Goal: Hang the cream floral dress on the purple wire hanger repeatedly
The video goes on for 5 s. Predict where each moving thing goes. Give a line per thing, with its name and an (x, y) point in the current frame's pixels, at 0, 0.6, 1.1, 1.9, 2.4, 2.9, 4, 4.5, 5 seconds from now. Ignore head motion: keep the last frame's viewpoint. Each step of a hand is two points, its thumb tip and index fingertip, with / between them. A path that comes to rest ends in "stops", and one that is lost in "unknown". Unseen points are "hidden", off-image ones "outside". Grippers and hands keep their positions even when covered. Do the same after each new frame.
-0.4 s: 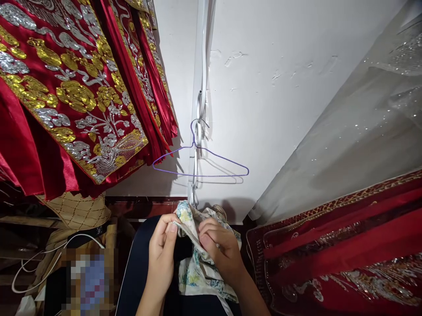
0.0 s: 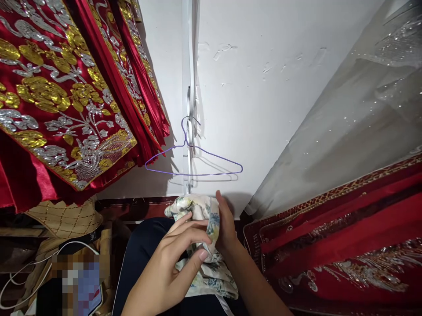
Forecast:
cream floral dress: (206, 241) (201, 239) (194, 236) (213, 222) (211, 215) (206, 215) (190, 232) (195, 226) (182, 222)
purple wire hanger: (193, 158) (193, 158) (193, 158) (201, 154) (193, 154) (186, 147) (204, 161) (192, 159) (192, 159)
left hand: (201, 256)/(210, 249) (168, 225)/(165, 220) (136, 211)/(137, 214) (156, 171)/(163, 167) (148, 166)/(144, 177) (146, 178)/(150, 176) (160, 185)/(178, 184) (172, 232)/(172, 227) (171, 250)/(172, 239)
right hand: (220, 189)/(193, 208) (217, 211)/(223, 207) (214, 190)/(215, 190) (256, 178)/(257, 149) unknown

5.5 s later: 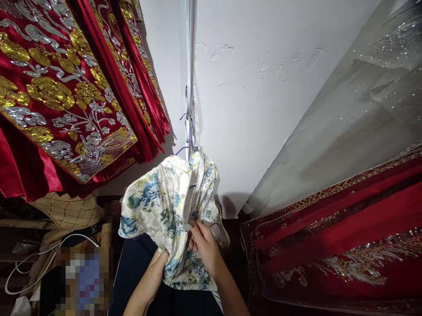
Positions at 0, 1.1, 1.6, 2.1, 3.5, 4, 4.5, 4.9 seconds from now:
cream floral dress: (178, 215) (190, 208) (194, 215) (187, 212) (201, 234) (226, 245) (196, 264) (179, 233)
left hand: (171, 245)/(173, 234) (196, 246)/(196, 247) (187, 184)/(187, 170) unknown
right hand: (189, 222)/(190, 237) (203, 186)/(207, 196) (196, 172)/(194, 186) (192, 213)/(197, 227) (200, 233)/(198, 226) unknown

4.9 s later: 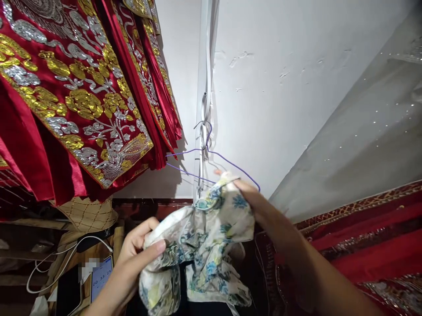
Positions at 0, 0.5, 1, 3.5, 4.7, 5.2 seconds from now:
cream floral dress: (201, 244) (208, 237) (212, 232) hidden (194, 224) (203, 229)
purple wire hanger: (210, 163) (210, 163) (235, 165) hidden (214, 165) (214, 165)
left hand: (170, 240)/(162, 247) (166, 224)/(168, 226) (170, 188)/(173, 190) unknown
right hand: (224, 179)/(218, 177) (244, 188)/(254, 193) (241, 191)/(252, 198) (277, 254)/(259, 233) (213, 228)/(214, 251) (206, 246)/(217, 263)

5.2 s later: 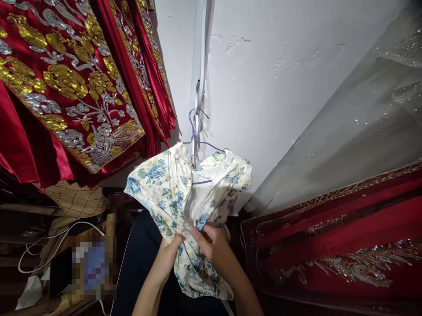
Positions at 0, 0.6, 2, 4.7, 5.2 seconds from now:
cream floral dress: (191, 215) (189, 215) (197, 206) (191, 229) (174, 242)
left hand: (185, 233)/(184, 220) (197, 242)/(198, 230) (195, 230)/(194, 235) (163, 215)/(163, 216) unknown
right hand: (193, 230)/(202, 244) (206, 231)/(218, 246) (208, 177)/(205, 184) (211, 166)/(206, 160) (215, 177)/(202, 165)

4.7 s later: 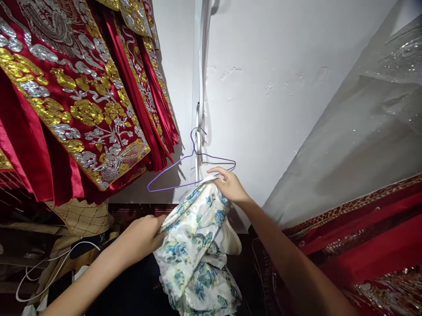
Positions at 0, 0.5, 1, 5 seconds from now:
cream floral dress: (196, 248) (179, 263) (189, 250) (185, 246)
right hand: (214, 180)/(208, 174) (218, 191)/(205, 179) (213, 183)/(213, 188) (199, 234)/(204, 249)

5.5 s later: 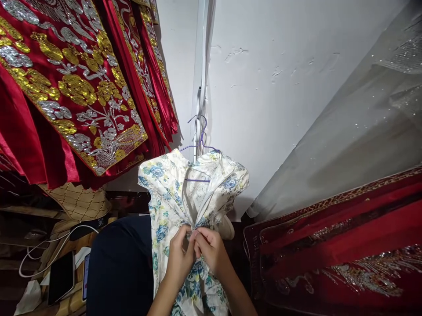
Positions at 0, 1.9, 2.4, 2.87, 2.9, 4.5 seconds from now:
cream floral dress: (190, 224) (180, 212) (181, 213) (181, 211) (181, 211) (180, 219)
purple wire hanger: (200, 154) (204, 146) (204, 146) (204, 146) (204, 147) (197, 157)
right hand: (194, 230)/(192, 243) (201, 189)/(199, 191) (201, 189)/(200, 191) (201, 189)/(200, 192) (202, 189)/(200, 192) (192, 218)/(195, 233)

